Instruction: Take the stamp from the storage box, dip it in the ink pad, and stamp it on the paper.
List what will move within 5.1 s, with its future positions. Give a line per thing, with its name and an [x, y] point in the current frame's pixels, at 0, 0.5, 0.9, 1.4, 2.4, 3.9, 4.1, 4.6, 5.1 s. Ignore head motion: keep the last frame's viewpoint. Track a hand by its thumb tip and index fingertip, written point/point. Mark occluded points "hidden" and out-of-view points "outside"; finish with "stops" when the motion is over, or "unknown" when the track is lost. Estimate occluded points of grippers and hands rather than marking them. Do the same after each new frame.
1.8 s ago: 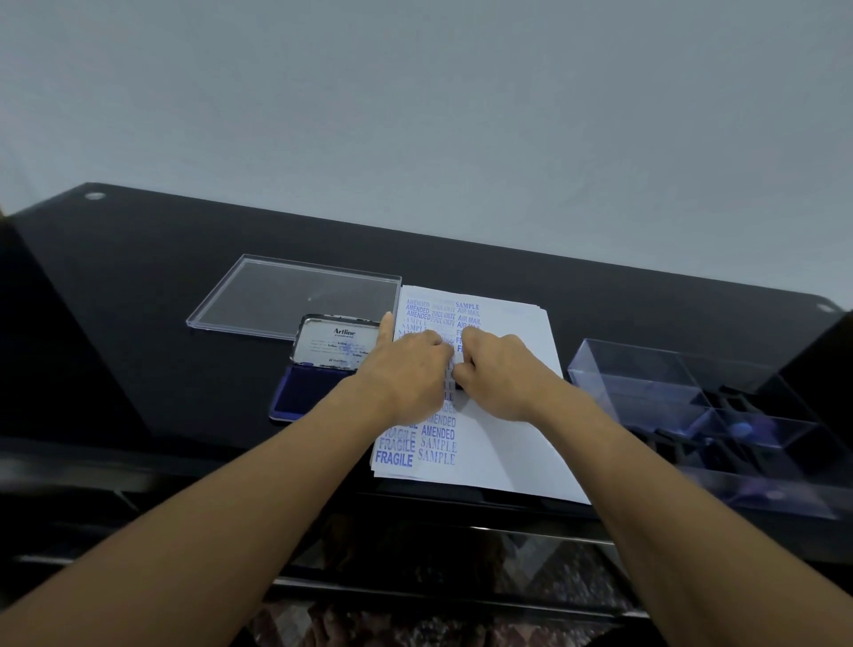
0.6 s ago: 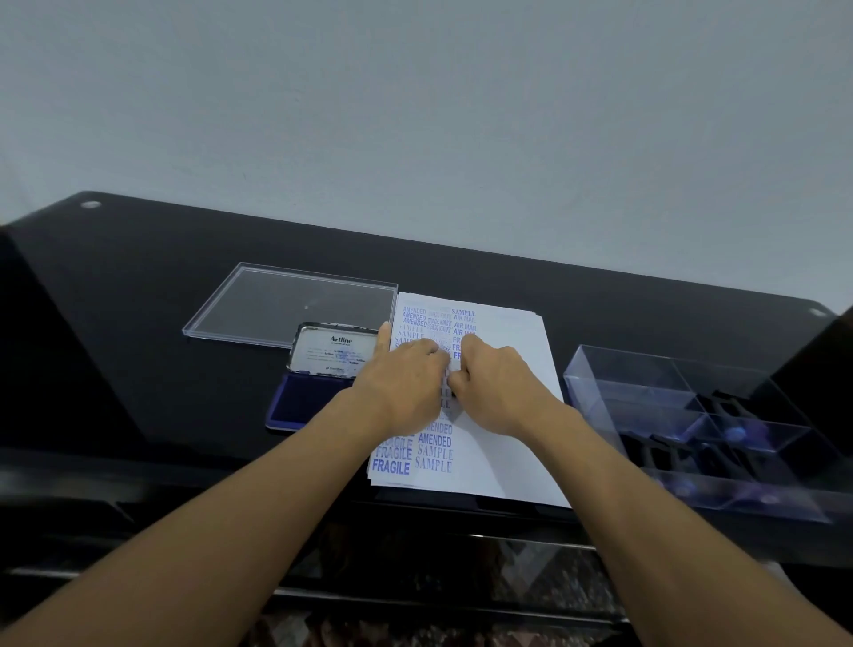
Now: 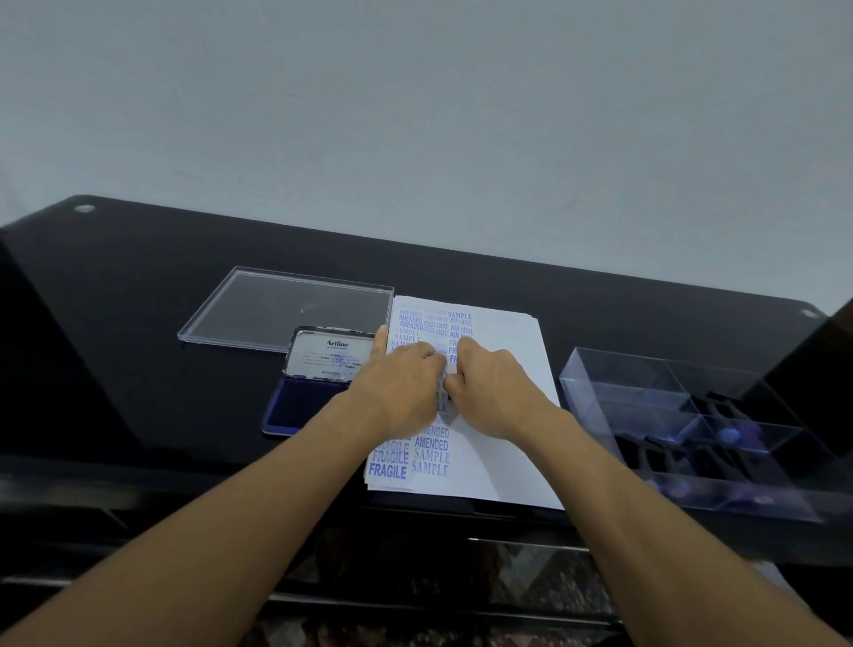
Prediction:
black rubber stamp with blue cap: [452, 395] [451, 395] [452, 392] [452, 393] [595, 332] hidden hidden hidden hidden
left hand: [427, 381]/[441, 368] [427, 376]/[437, 376] [428, 377]/[438, 374] [425, 379]/[437, 374] [413, 310]/[424, 285] [563, 363]/[565, 340] [578, 361]/[581, 338] [645, 362]/[642, 333] [680, 396]/[662, 368]
right hand: [452, 369]/[464, 374] [453, 370]/[463, 374] [453, 365]/[466, 372] [452, 368]/[462, 372] [597, 321]/[585, 329] [592, 380]/[594, 380] [600, 379]/[597, 385] [716, 356]/[695, 365] [732, 385]/[719, 397]

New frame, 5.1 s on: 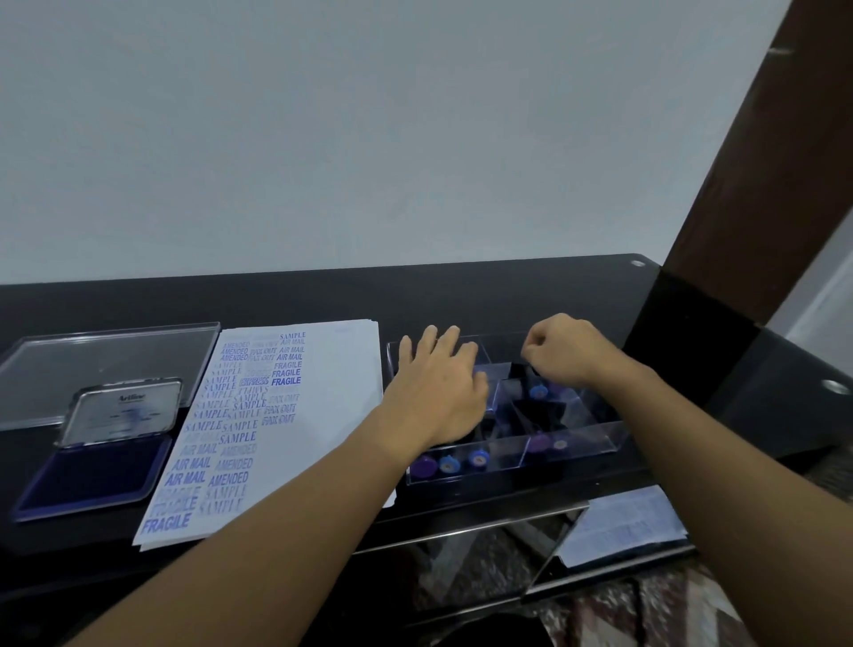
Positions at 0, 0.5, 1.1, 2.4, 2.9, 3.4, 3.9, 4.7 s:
black rubber stamp with blue cap: [533, 383] [526, 383] hidden [173, 403] [65, 433] [34, 444] hidden hidden
left hand: [476, 368]/[470, 344] [446, 370]/[464, 332] [450, 351]/[461, 323] outside/[19, 376] outside outside/[10, 429] outside/[16, 434] outside/[16, 437]
right hand: [531, 345]/[525, 358] [532, 364]/[523, 382] [517, 353]/[523, 359] [161, 387]/[190, 391] [53, 405]/[78, 417] [29, 436]/[32, 446] [28, 449]/[49, 448] [30, 449]/[46, 449]

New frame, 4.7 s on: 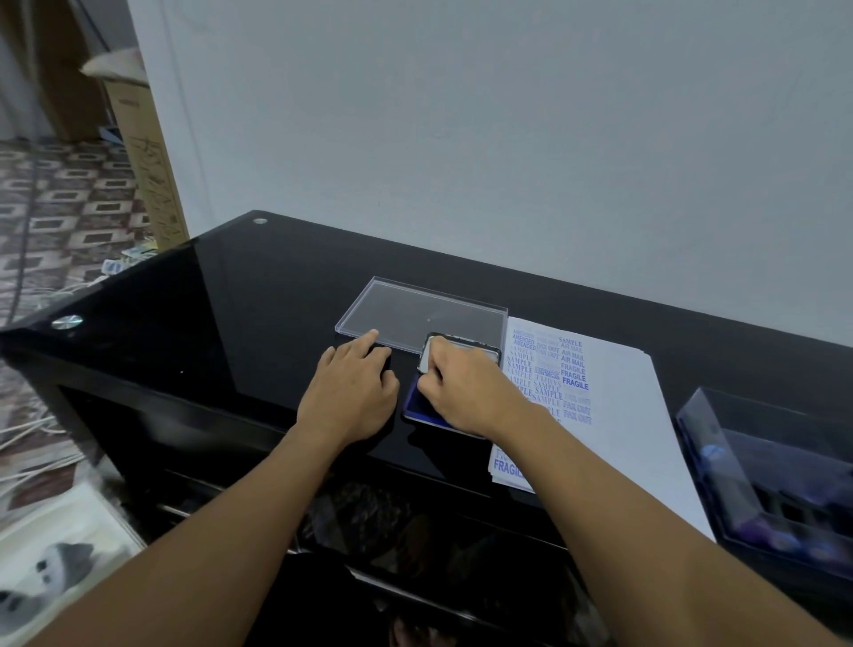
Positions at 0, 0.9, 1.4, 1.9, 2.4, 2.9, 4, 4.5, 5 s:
black rubber stamp with blue cap: hidden hidden hidden hidden hidden hidden [461, 358] [564, 370] [613, 389]
left hand: [387, 369]/[386, 351] [388, 369]/[386, 349] [387, 369]/[387, 350] [387, 369]/[386, 352] [387, 370]/[386, 351] [387, 369]/[386, 348] [387, 369]/[386, 346] [409, 343]/[409, 322] [548, 354]/[548, 336]
right hand: [427, 369]/[440, 374] [429, 371]/[443, 378] [429, 369]/[441, 375] [426, 367]/[440, 372] [429, 371]/[441, 375] [429, 368]/[441, 373] [451, 356]/[450, 368] [572, 358]/[571, 369] [620, 374]/[624, 387]

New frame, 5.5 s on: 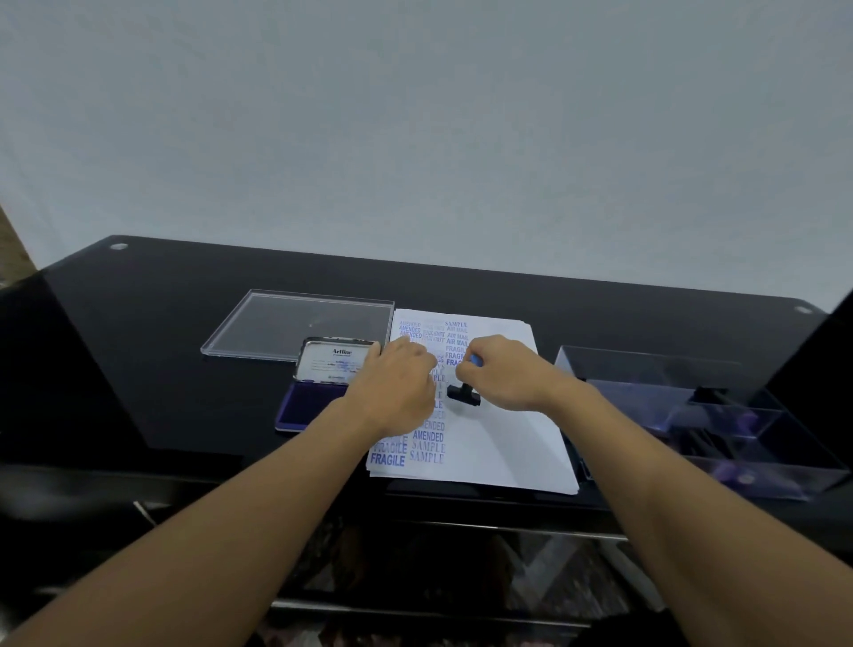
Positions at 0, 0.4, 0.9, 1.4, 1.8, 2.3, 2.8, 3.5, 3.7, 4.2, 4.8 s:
black rubber stamp with blue cap: [467, 386] [462, 388] [452, 399] [445, 402] [446, 401] [444, 400] [445, 401] [476, 347] [485, 316] [486, 315] [438, 329]
left hand: [423, 373]/[426, 375] [421, 378]/[425, 386] [423, 380]/[427, 387] [423, 394]/[432, 379] [424, 390]/[433, 378] [422, 391]/[433, 373] [424, 388]/[436, 367] [419, 359]/[427, 339] [416, 336]/[420, 316] [410, 335]/[414, 316] [373, 341]/[378, 333]
right hand: [464, 364]/[476, 377] [458, 370]/[477, 378] [449, 379]/[466, 386] [451, 382]/[467, 385] [450, 381]/[467, 384] [449, 381]/[464, 384] [449, 379]/[462, 382] [475, 336]/[477, 345] [485, 305]/[483, 314] [483, 302]/[483, 308] [432, 315]/[439, 319]

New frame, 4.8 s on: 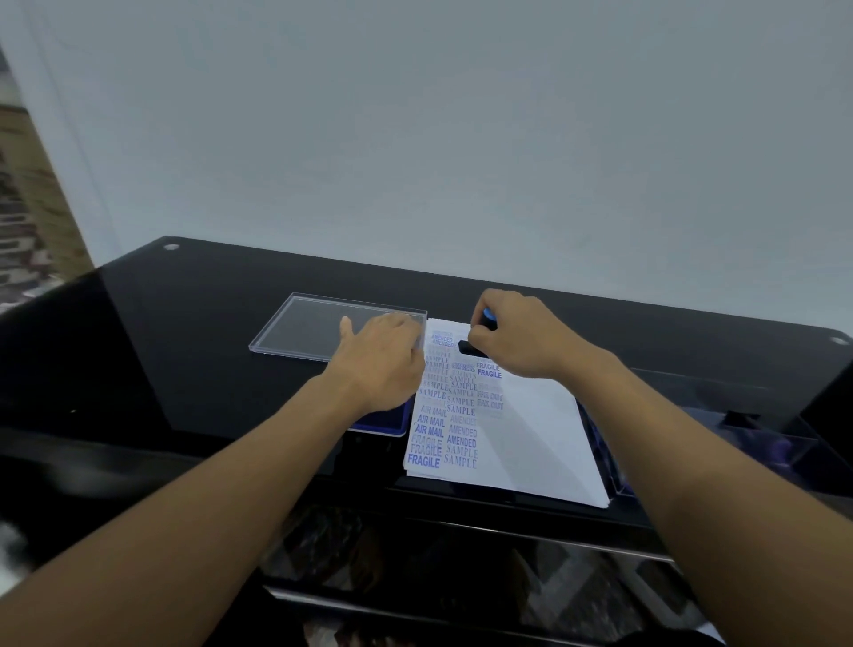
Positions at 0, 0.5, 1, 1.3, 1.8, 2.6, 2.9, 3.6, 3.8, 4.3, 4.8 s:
black rubber stamp with blue cap: [477, 339] [378, 348] [354, 367] hidden hidden hidden hidden hidden hidden hidden hidden
left hand: [414, 347]/[417, 339] [323, 345]/[327, 329] [306, 386]/[307, 363] stops
right hand: [472, 325]/[478, 329] [374, 337]/[382, 339] [346, 369]/[352, 373] stops

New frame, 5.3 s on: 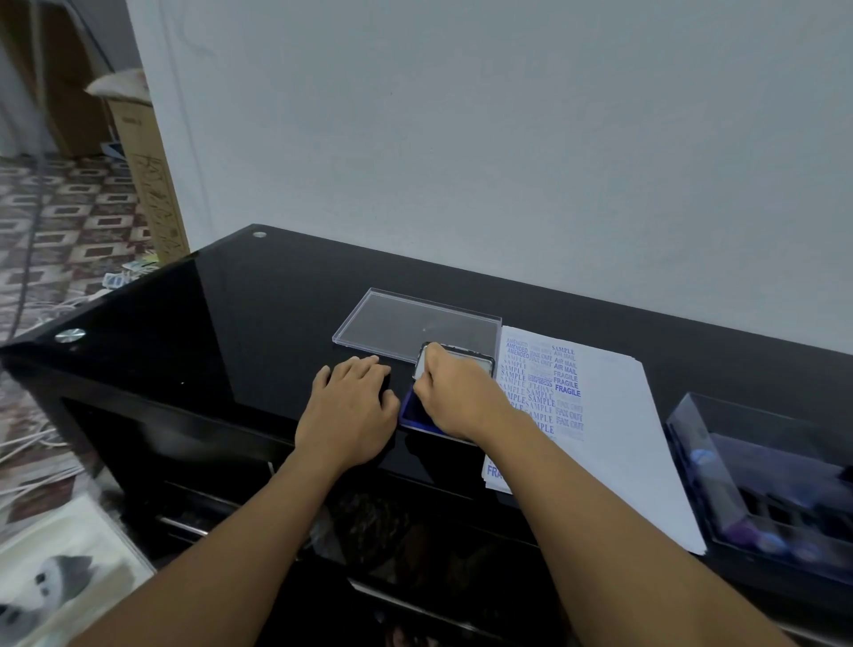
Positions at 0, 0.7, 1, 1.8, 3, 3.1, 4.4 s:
black rubber stamp with blue cap: hidden hidden hidden [529, 358] [588, 421] [587, 426] [571, 439]
left hand: [387, 387]/[387, 363] [388, 387]/[387, 364] [388, 388]/[387, 364] [458, 342]/[457, 317] [536, 421]/[550, 399] [532, 429]/[549, 408] [537, 440]/[546, 439]
right hand: [423, 372]/[436, 378] [423, 371]/[434, 378] [423, 371]/[434, 377] [531, 338]/[533, 351] [589, 397]/[603, 415] [585, 399]/[601, 420] [574, 411]/[593, 427]

